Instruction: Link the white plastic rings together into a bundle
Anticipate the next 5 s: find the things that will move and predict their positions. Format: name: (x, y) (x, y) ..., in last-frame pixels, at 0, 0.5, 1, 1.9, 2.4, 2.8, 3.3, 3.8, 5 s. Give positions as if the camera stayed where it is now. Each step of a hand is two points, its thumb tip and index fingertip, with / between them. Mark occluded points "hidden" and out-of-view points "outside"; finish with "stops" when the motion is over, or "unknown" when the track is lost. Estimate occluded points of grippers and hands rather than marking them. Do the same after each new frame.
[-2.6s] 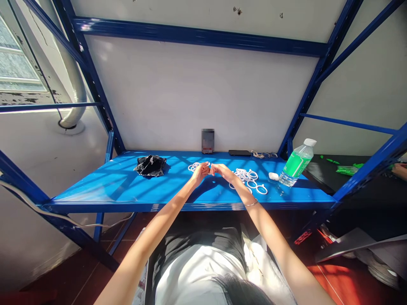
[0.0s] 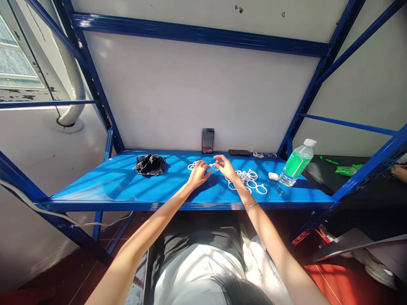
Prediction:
white plastic ring: (214, 167) (210, 169) (209, 170) (211, 172) (211, 172) (209, 169) (202, 167) hidden hidden
white plastic ring: hidden hidden hidden hidden hidden hidden (225, 174) (219, 174) (210, 168)
left hand: (210, 170)/(211, 169) (211, 168)/(210, 173) (213, 168)/(214, 174) (213, 167)/(207, 178) (213, 166)/(205, 176) (212, 166)/(206, 177) (202, 164)/(202, 168) (200, 166)/(200, 168) (211, 167)/(212, 170)
right hand: (216, 164)/(214, 158) (211, 169)/(210, 163) (209, 168)/(209, 167) (211, 165)/(215, 172) (210, 165)/(218, 173) (211, 164)/(211, 170) (224, 170)/(221, 168) (222, 176)/(215, 171) (211, 171)/(209, 160)

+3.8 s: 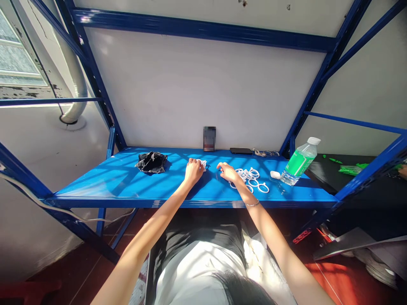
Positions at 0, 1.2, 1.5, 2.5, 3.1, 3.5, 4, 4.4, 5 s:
white plastic ring: (220, 172) (211, 166) (210, 167) (210, 169) (211, 171) (212, 169) (205, 164) hidden hidden
white plastic ring: hidden hidden hidden hidden hidden hidden (227, 178) (225, 177) (215, 172)
left hand: (202, 164)/(201, 166) (213, 165)/(214, 168) (212, 165)/(211, 169) (212, 163)/(211, 173) (214, 165)/(210, 177) (213, 163)/(203, 174) (205, 160)/(203, 169) (206, 166)/(201, 170) (210, 172)/(213, 170)
right hand: (223, 174)/(217, 169) (213, 169)/(211, 158) (212, 170)/(210, 160) (210, 168)/(209, 169) (212, 167)/(210, 177) (211, 163)/(208, 177) (217, 163)/(214, 161) (222, 165)/(220, 161) (217, 173)/(209, 165)

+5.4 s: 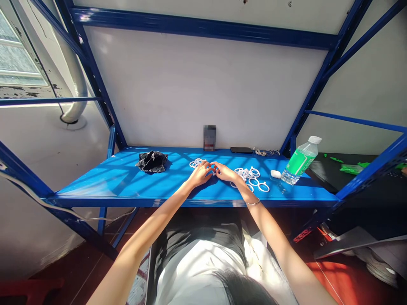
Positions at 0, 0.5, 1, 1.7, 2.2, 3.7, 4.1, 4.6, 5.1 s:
white plastic ring: hidden hidden hidden hidden hidden (219, 169) (216, 172) (212, 164) (212, 163)
right hand: (216, 173)/(208, 165) (212, 171)/(209, 160) (211, 168)/(209, 160) (210, 165)/(206, 163) (212, 162)/(207, 162) (216, 167)/(213, 159) (214, 165)/(212, 158) (214, 166)/(212, 159) (214, 162)/(212, 160)

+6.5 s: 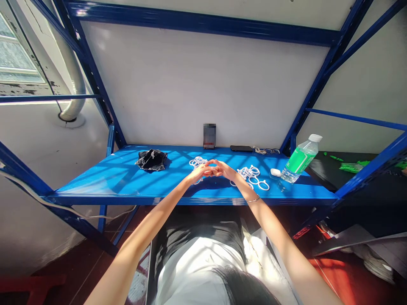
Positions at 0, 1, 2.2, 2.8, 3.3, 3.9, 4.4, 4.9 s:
white plastic ring: (212, 166) (210, 164) (203, 162) hidden hidden hidden hidden hidden
white plastic ring: hidden hidden hidden (232, 170) (229, 169) (219, 171) (214, 165) (212, 165)
right hand: (213, 159)/(204, 166) (212, 159)/(209, 163) (227, 165)/(225, 165) (226, 166)/(226, 164) (231, 160)/(226, 157) (215, 167)/(210, 159) (214, 165)/(212, 157) (214, 167)/(209, 161)

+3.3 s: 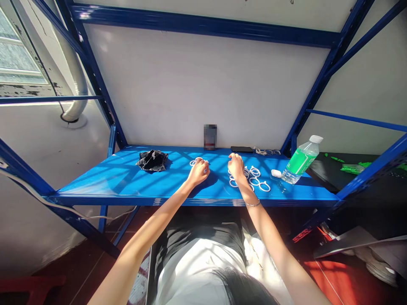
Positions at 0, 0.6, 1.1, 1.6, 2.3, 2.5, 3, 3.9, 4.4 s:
white plastic ring: (230, 169) (219, 172) (214, 166) (212, 166) (213, 166) (212, 165) (204, 163) hidden hidden
left hand: (208, 169)/(209, 169) (216, 172)/(215, 171) (215, 165)/(214, 169) (215, 166)/(215, 174) (212, 163)/(211, 171) (211, 161)/(205, 171) (203, 162)/(203, 168) (202, 166)/(202, 167) (203, 166)/(204, 166)
right hand: (231, 161)/(227, 158) (215, 168)/(211, 160) (215, 166)/(213, 158) (215, 168)/(209, 162) (215, 168)/(209, 164) (216, 167)/(210, 162) (230, 161)/(229, 158) (234, 168)/(230, 165) (231, 168)/(229, 167)

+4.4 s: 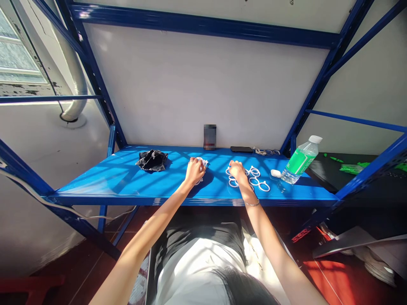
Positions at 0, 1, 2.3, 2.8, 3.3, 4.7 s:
white plastic ring: (229, 171) (214, 171) (214, 172) (214, 170) (204, 163) hidden
left hand: (203, 165)/(203, 166) (211, 169)/(212, 170) (214, 168)/(208, 177) (209, 164)/(203, 173) (205, 165)/(203, 171) (214, 171)/(212, 170)
right hand: (231, 168)/(228, 167) (212, 166)/(213, 168) (211, 179)/(220, 179) (213, 174)/(221, 175) (227, 164)/(225, 164) (215, 165)/(214, 161)

